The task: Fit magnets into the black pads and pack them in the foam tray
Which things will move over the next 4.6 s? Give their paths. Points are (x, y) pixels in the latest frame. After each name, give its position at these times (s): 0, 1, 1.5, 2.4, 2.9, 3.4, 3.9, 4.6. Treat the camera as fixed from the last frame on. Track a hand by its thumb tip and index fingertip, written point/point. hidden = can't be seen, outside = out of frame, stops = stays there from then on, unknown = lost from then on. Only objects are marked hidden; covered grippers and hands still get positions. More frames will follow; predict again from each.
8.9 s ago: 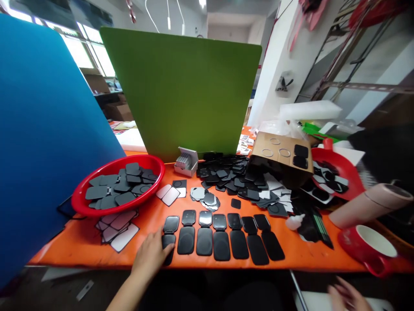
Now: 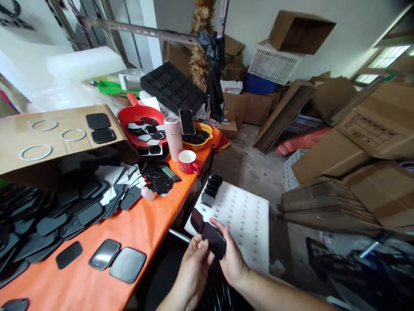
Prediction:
black hinged pad: (208, 233) (204, 205) (201, 209) (201, 209) hidden hidden hidden hidden
black hinged pad: (118, 260) (107, 268) (120, 272) (201, 213) (206, 211) stops
left hand: (207, 240)/(202, 236) (139, 280)/(148, 254) outside/(110, 288) outside outside unknown
right hand: (227, 230)/(212, 221) (201, 207)/(201, 203) outside/(111, 285) (202, 214)/(202, 210) (200, 226)/(199, 214) outside outside outside

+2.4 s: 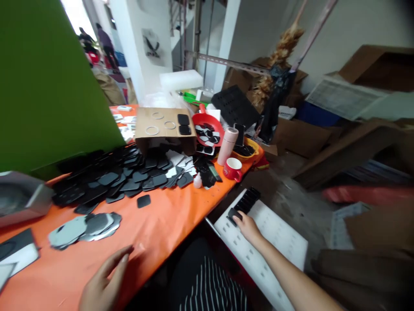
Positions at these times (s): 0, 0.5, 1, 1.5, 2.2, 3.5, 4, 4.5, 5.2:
white ring: (169, 125) (169, 125) (169, 125) (169, 125) (169, 125) (169, 125) (170, 132) (138, 187) (120, 209)
black sheet with white patch: (16, 249) (16, 249) (16, 249) (16, 249) (12, 252) (148, 235) stops
left hand: (131, 258)/(134, 250) (74, 287)/(85, 273) outside (24, 273)/(13, 258) outside (110, 260)/(112, 243) unknown
right hand: (237, 217)/(236, 214) (237, 224)/(237, 214) (131, 249)/(137, 258) (126, 254)/(131, 257) (131, 251)/(132, 257) (157, 198)/(156, 192) (163, 134)/(164, 134) (129, 187)/(132, 188) (146, 139)/(148, 140)

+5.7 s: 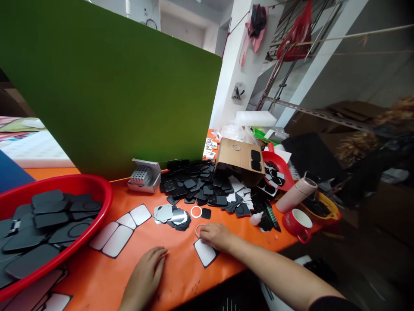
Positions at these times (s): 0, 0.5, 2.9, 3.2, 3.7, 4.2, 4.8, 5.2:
white ring: (236, 147) (236, 151) hidden (217, 227) stops
black hinged pad: hidden hidden (172, 212) (164, 293) (187, 303) (188, 308) (186, 285) (185, 287)
slim metal tool: (264, 284) (264, 284) (264, 284) (264, 284) (259, 275) (216, 293) (192, 279) (193, 286)
right hand: (202, 240)/(200, 240) (235, 151)/(233, 150) (176, 213)/(169, 209) outside/(176, 307) (262, 265)/(258, 270) (218, 295)/(214, 302) (189, 290)/(190, 287) (187, 287)/(190, 294)

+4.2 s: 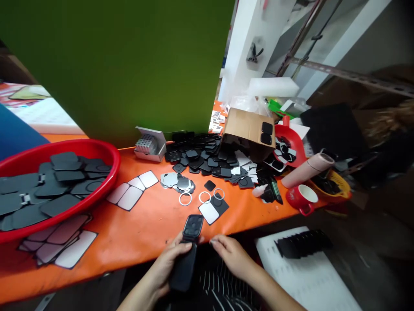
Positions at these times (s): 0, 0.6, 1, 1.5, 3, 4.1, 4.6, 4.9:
black hinged pad: (188, 251) (187, 235) (186, 236) (186, 237) (178, 242) (176, 239) (170, 237) (173, 240)
slim metal tool: (213, 243) (188, 228) (191, 233) (186, 237) hidden hidden (181, 234) hidden
left hand: (192, 247)/(195, 235) (184, 253)/(188, 224) (187, 253)/(192, 227) (185, 254)/(186, 224) (178, 252)/(185, 231) (181, 246)/(183, 225) (171, 234)/(176, 228) (175, 245)/(179, 232)
right hand: (215, 244)/(211, 249) (188, 238)/(190, 236) (187, 236)/(190, 241) (186, 241)/(189, 242) (180, 234)/(182, 244) (178, 232)/(179, 243) (185, 226)/(180, 236) (183, 231)/(184, 246)

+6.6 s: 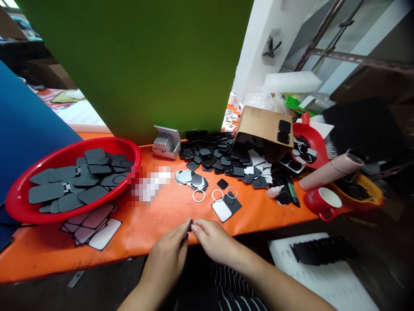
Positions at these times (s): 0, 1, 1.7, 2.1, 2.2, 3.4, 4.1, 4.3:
black hinged pad: (188, 232) (185, 229) (187, 234) (172, 225) (172, 223) stops
black hinged pad: hidden hidden hidden hidden hidden (208, 154) (192, 226) (195, 226)
slim metal tool: hidden hidden (205, 246) (209, 249) (215, 245) hidden hidden (198, 220)
left hand: (185, 239)/(191, 223) (186, 227)/(187, 220) (183, 238)/(188, 227) (175, 201)/(177, 199) (172, 198)/(174, 193) (176, 231)/(174, 209) (198, 229)/(199, 216) (198, 239)/(195, 214)
right hand: (193, 226)/(193, 237) (195, 224)/(191, 235) (198, 224)/(195, 238) (203, 229)/(199, 244) (210, 227)/(206, 242) (213, 152)/(214, 156) (202, 218)/(200, 221) (201, 222)/(201, 224)

